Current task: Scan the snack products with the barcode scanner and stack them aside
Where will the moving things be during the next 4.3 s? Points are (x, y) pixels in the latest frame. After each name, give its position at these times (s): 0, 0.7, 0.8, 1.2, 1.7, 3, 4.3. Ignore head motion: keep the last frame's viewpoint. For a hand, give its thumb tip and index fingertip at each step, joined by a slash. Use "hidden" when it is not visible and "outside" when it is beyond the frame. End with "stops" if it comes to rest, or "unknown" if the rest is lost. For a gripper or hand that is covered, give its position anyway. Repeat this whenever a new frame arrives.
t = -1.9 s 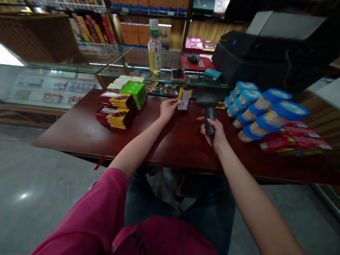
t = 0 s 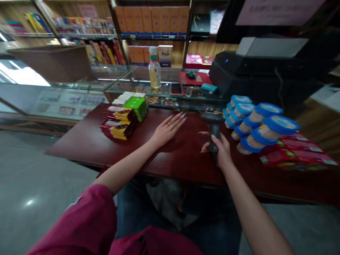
black barcode scanner: (214, 126) (155, 131) (160, 129) (186, 128) (183, 128) (223, 126) (178, 133)
yellow and maroon snack packet: (114, 124) (116, 130) (120, 130) (165, 114) (166, 115) (212, 111) (212, 112)
yellow and maroon snack packet: hidden hidden hidden (113, 126) (113, 126) (113, 126) (152, 118)
left hand: (174, 129)/(184, 120) (109, 136)/(115, 133) (112, 135)/(117, 130) (162, 116)/(161, 118) (163, 118)/(164, 118) (207, 118)/(210, 110) (147, 118)/(147, 115)
right hand: (208, 135)/(208, 132) (153, 137)/(155, 138) (159, 137)/(160, 137) (188, 136)/(184, 135) (184, 136)/(181, 133) (219, 134)/(220, 131) (179, 147)/(176, 140)

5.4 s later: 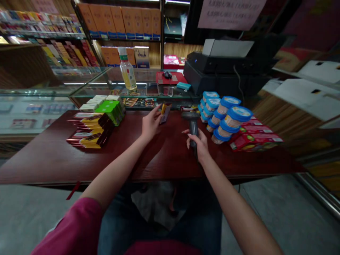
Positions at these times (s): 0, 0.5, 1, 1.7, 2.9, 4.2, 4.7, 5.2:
black barcode scanner: (193, 125) (206, 125) (197, 126) (121, 139) (152, 135) (202, 127) (132, 137) (127, 137)
yellow and maroon snack packet: (164, 113) (190, 109) (189, 108) (189, 108) (189, 108) hidden hidden hidden
yellow and maroon snack packet: (85, 136) (85, 136) (85, 136) (90, 138) (139, 123) (190, 106) stops
yellow and maroon snack packet: hidden hidden hidden hidden (85, 137) (85, 137) (87, 140) (89, 143)
left hand: (161, 116)/(161, 107) (191, 114)/(195, 111) (173, 121)/(179, 112) (81, 148)/(89, 137) (136, 128)/(139, 128) (180, 116)/(186, 108) (87, 145)/(94, 130) (83, 150)/(90, 143)
right hand: (187, 134)/(190, 132) (202, 131)/(201, 130) (194, 135)/(192, 133) (123, 150)/(123, 148) (151, 148)/(150, 141) (198, 135)/(200, 131) (130, 149)/(132, 145) (126, 148)/(126, 145)

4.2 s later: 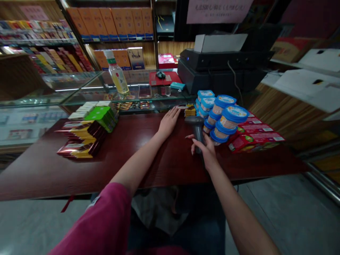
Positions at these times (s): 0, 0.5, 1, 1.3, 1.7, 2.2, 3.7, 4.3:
black barcode scanner: (197, 129) (122, 146) (116, 146) (129, 141) (166, 134) (162, 133) (169, 127) (129, 135)
yellow and maroon snack packet: (75, 147) (78, 150) (80, 153) (90, 142) (146, 119) hidden (185, 108) (185, 108)
left hand: (175, 117)/(181, 109) (76, 157)/(82, 141) (73, 161)/(80, 153) (85, 149)/(88, 142) (144, 122)/(145, 120) unknown
right hand: (192, 138)/(195, 134) (119, 159)/(123, 154) (115, 158)/(116, 154) (128, 155)/(129, 150) (162, 143)/(164, 139) (160, 144)/(160, 138) (170, 134)/(169, 135) (130, 144)/(128, 140)

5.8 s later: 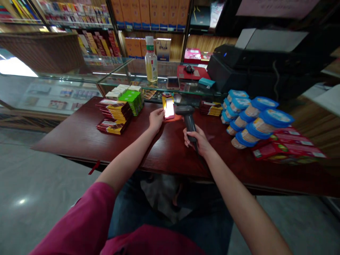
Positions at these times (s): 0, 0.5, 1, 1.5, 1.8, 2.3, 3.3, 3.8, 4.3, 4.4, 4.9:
black barcode scanner: (188, 119) (207, 117) (226, 114) (161, 122) (139, 126) (169, 119) (187, 117) (206, 116) (224, 115) (227, 115) (200, 117)
yellow and maroon snack packet: (168, 106) (212, 102) (214, 104) (210, 104) (210, 104) (210, 104) (210, 104) hidden hidden hidden hidden
yellow and maroon snack packet: (110, 125) (110, 125) (110, 125) (111, 126) (112, 127) (146, 116) (167, 110) (215, 103) stops
left hand: (166, 110)/(168, 109) (203, 104)/(206, 101) (206, 112)/(213, 102) (126, 132)/(134, 121) (105, 135)/(111, 124) (139, 119)/(141, 117) (164, 112)/(165, 111) (207, 109)/(215, 102) (210, 108)/(217, 104) (209, 109)/(217, 103) (155, 133)/(166, 126)

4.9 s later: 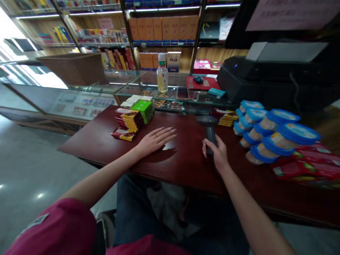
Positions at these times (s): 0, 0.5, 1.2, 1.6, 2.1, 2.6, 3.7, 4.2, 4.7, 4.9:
black barcode scanner: (209, 128) (157, 133) (171, 133) (181, 129) (248, 135) hidden (166, 132) (195, 132) (190, 133) (204, 129)
yellow and maroon snack packet: (123, 134) (129, 138) (162, 121) (164, 122) (228, 111) (230, 111) (222, 112) stops
yellow and maroon snack packet: hidden hidden (123, 135) (123, 135) (123, 135) (123, 135) (135, 138) (175, 122) (174, 122) (176, 124)
left hand: (163, 142)/(175, 136) (123, 143)/(130, 137) (158, 123)/(160, 121) (162, 125)/(163, 122) (216, 115)/(224, 110) (220, 120)/(227, 111) (131, 143)/(134, 141) (168, 121)/(170, 123) (168, 122)/(170, 122) (175, 123)/(175, 122)
right hand: (203, 139)/(206, 137) (156, 142)/(160, 140) (171, 143)/(173, 144) (180, 139)/(182, 139) (237, 145)/(242, 140) unknown

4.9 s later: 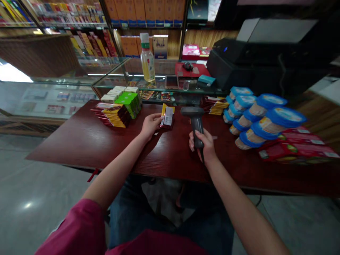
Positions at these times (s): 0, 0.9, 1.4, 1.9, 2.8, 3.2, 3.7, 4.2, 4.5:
black barcode scanner: (195, 120) (234, 125) (205, 124) (160, 127) (176, 125) (173, 126) (213, 124) (220, 128) (223, 128)
yellow and maroon snack packet: (167, 116) (217, 98) stops
yellow and maroon snack packet: (108, 108) (108, 108) (108, 108) (111, 109) (165, 113) (164, 115) (189, 121) (204, 120) hidden
left hand: (165, 116)/(165, 115) (214, 104)/(221, 99) (136, 123)/(143, 110) (102, 120)/(102, 110) (158, 114)/(160, 113) (156, 115)/(158, 114) (179, 125)/(181, 121) (203, 124)/(206, 122) (202, 126)/(210, 118)
right hand: (196, 131)/(196, 133) (228, 132)/(226, 130) (201, 135)/(201, 136) (160, 137)/(162, 139) (174, 138)/(179, 136) (172, 137)/(173, 131) (205, 137)/(210, 132) (215, 138)/(217, 132) (216, 139)/(218, 135)

